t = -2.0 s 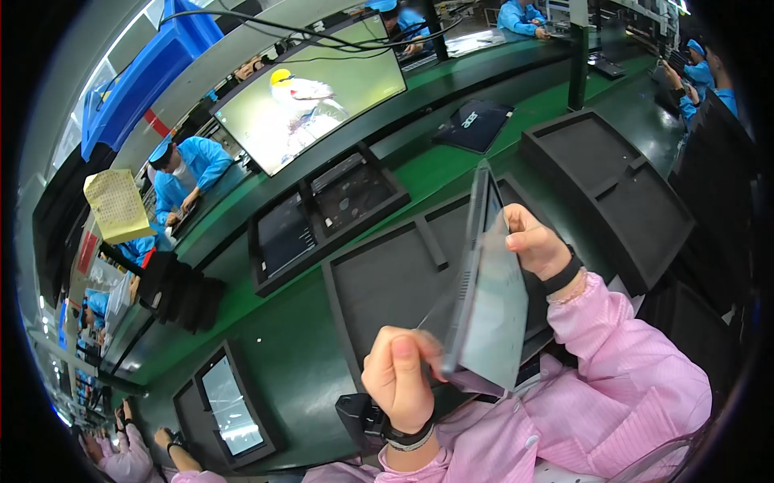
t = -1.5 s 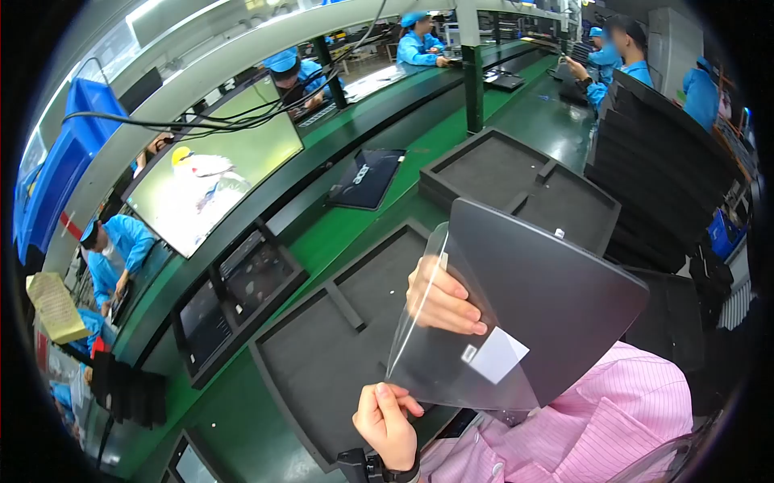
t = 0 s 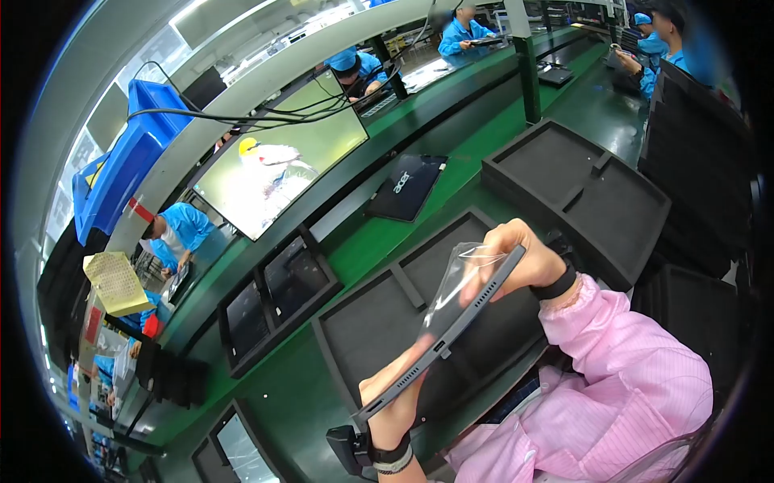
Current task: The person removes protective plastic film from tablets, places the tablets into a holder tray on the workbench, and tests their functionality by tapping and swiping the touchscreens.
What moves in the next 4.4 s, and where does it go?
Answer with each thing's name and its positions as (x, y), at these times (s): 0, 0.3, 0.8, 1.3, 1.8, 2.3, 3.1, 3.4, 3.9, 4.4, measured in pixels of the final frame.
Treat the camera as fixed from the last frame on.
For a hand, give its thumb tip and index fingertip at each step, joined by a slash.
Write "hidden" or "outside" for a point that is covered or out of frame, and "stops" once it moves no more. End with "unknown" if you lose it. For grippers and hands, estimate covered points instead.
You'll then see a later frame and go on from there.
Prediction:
gray tablet with lit screen: (441, 338) (452, 341) (437, 324) (424, 308) (391, 320) (383, 350) (382, 396) (388, 412) (389, 395) (391, 385)
clear plastic film with white label: (447, 296) (438, 327) (423, 316) (411, 302) hidden hidden (407, 370) (404, 391) (399, 350) (414, 335)
left hand: (432, 367)/(417, 352) (420, 350)/(414, 342) (403, 352)/(400, 335) (405, 342)/(397, 329) (370, 365)/(355, 344) (356, 369)/(366, 355) (401, 354)/(403, 364) (427, 356)/(427, 367) (431, 346)/(434, 350) (425, 342)/(435, 342)
right hand: (491, 299)/(475, 272) (510, 295)/(487, 284) (483, 236)/(471, 245) (524, 195)/(494, 186) (500, 291)/(469, 275) (505, 392)/(494, 352) (497, 374)/(505, 380) (459, 298)/(462, 314) (421, 243)/(432, 255) (419, 228)/(434, 242)

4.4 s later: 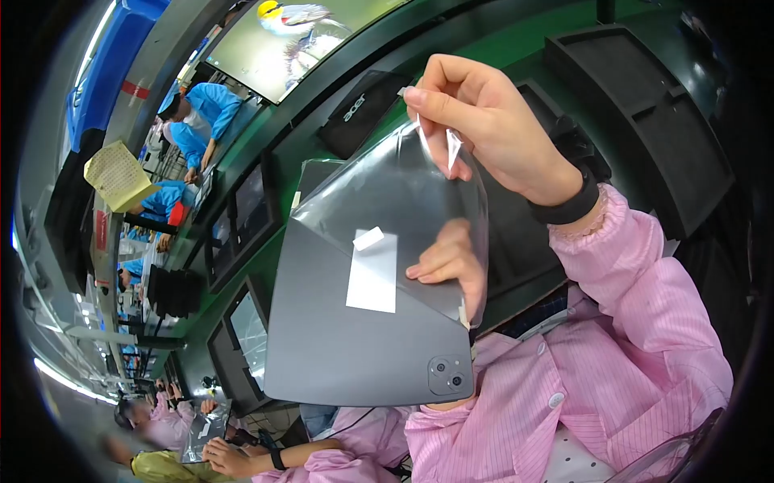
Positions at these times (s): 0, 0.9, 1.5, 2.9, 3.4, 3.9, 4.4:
gray tablet with lit screen: (369, 290) (379, 200) (398, 171) (400, 187) (399, 247) (425, 252) (429, 240)
clear plastic film with white label: (387, 242) (471, 174) (476, 152) hidden hidden hidden hidden
left hand: (418, 244)/(432, 245) (340, 245)/(356, 219) (352, 239)/(359, 213) (370, 250)/(371, 232) (348, 266)/(341, 248) (370, 238)/(370, 226) (398, 265)/(376, 234)
right hand: (413, 93)/(436, 117) (438, 35)/(459, 69) (498, 206)/(492, 223) (482, 215)/(501, 193) (524, 277)/(528, 234) (546, 240)/(534, 230) (546, 231)/(528, 206)

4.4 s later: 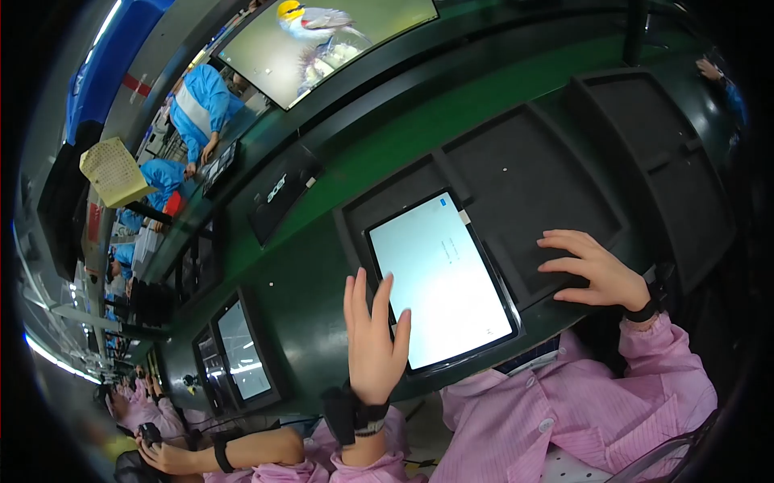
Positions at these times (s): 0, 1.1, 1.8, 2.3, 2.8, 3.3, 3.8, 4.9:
left hand: (409, 315)/(388, 282) (413, 381)/(371, 360) (416, 377)/(368, 360) (411, 378)/(366, 366) (410, 376)/(371, 364) (437, 371)/(381, 352) (446, 369)/(384, 350) (444, 368)/(384, 345)
right hand: (560, 295)/(548, 269) (420, 209)/(419, 205) (471, 345)/(420, 306) (397, 259)/(370, 251) (390, 225)/(353, 219) (403, 202)/(357, 176) (400, 230)/(375, 225) (480, 230)/(455, 199)

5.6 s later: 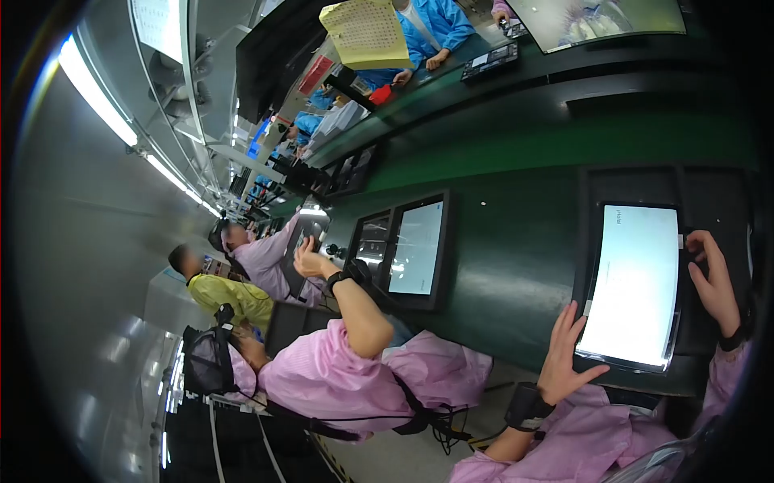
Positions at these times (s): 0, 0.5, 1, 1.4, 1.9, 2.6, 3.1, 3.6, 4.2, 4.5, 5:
gray tablet with lit screen: (633, 286) (633, 286) (635, 277) (633, 272) (636, 260) (636, 261) (644, 250) (642, 243) stops
left hand: (605, 362)/(584, 313) (602, 360)/(581, 313) (602, 361)/(573, 314) (604, 362)/(574, 316) (579, 279)/(573, 249) (595, 190)/(597, 183) (591, 211)/(615, 206) (591, 210)/(618, 217) (587, 212)/(610, 216) (593, 207)/(613, 217) (589, 210)/(604, 222)
right hand: (696, 269)/(693, 242) (684, 265)/(684, 239) (678, 223)/(668, 228) (681, 226)/(674, 229) (692, 223)/(683, 227) (690, 225)/(685, 229) (705, 222)/(697, 220) (699, 217)/(690, 209) unknown

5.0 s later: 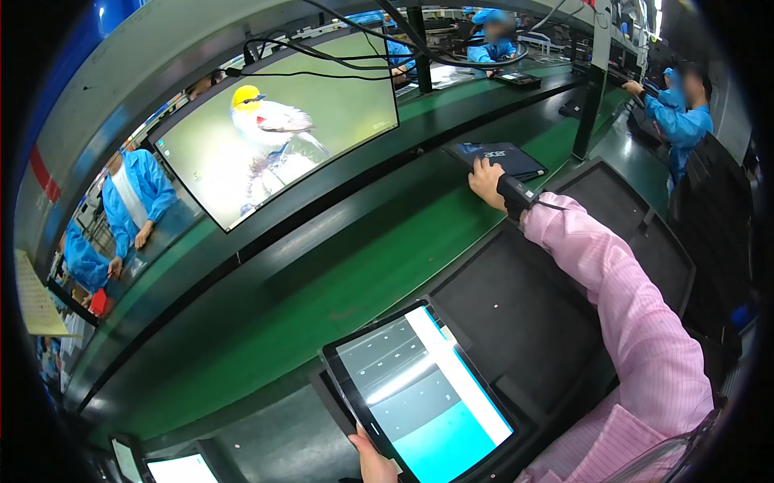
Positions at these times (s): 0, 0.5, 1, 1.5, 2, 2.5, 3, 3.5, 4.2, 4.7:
gray tablet with lit screen: (417, 394) (409, 397) (369, 406) (401, 401) (392, 407) (390, 411) (390, 406) (391, 406) (390, 403) (412, 402)
black tablet showing Acer logo: (496, 161) (510, 203) (554, 338) (536, 328) stops
left hand: (350, 433)/(371, 415) (327, 444)/(354, 412) (305, 449)/(332, 414) (323, 460)/(341, 418) (329, 450)/(348, 419) (331, 453)/(350, 421) (328, 452)/(349, 421) (328, 452)/(350, 422) (329, 453)/(345, 419) (337, 455)/(358, 419)
right hand: (480, 183)/(480, 176) (559, 229)/(542, 219) (625, 355)/(620, 349) (627, 357)/(620, 351) (492, 479)/(473, 480) (475, 476)/(455, 473) (483, 468)/(463, 465) (482, 470)/(457, 473) (489, 459)/(466, 450) (478, 406)/(463, 375)

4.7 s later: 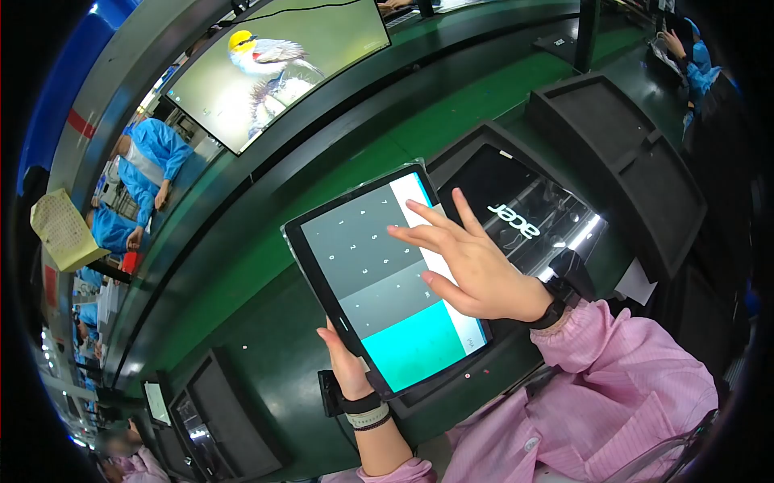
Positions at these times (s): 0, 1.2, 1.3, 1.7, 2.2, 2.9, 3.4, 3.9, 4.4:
gray tablet with lit screen: (387, 280) (353, 276) (354, 277) (355, 278) (350, 278) (355, 266) (360, 266) stops
left hand: (313, 329)/(338, 297) (296, 337)/(318, 306) (296, 337)/(319, 305) (296, 337)/(325, 305) (297, 338)/(325, 305) (300, 352)/(325, 306) (304, 351)/(325, 307) (304, 351)/(323, 307) (305, 350)/(329, 306)
right hand: (434, 272)/(410, 229) (439, 360)/(415, 352) (442, 356)/(418, 348) (442, 367)/(411, 363) (445, 346)/(424, 336) (441, 292)/(433, 241) (446, 293)/(427, 250) (460, 287)/(445, 253) (455, 306)/(432, 264)

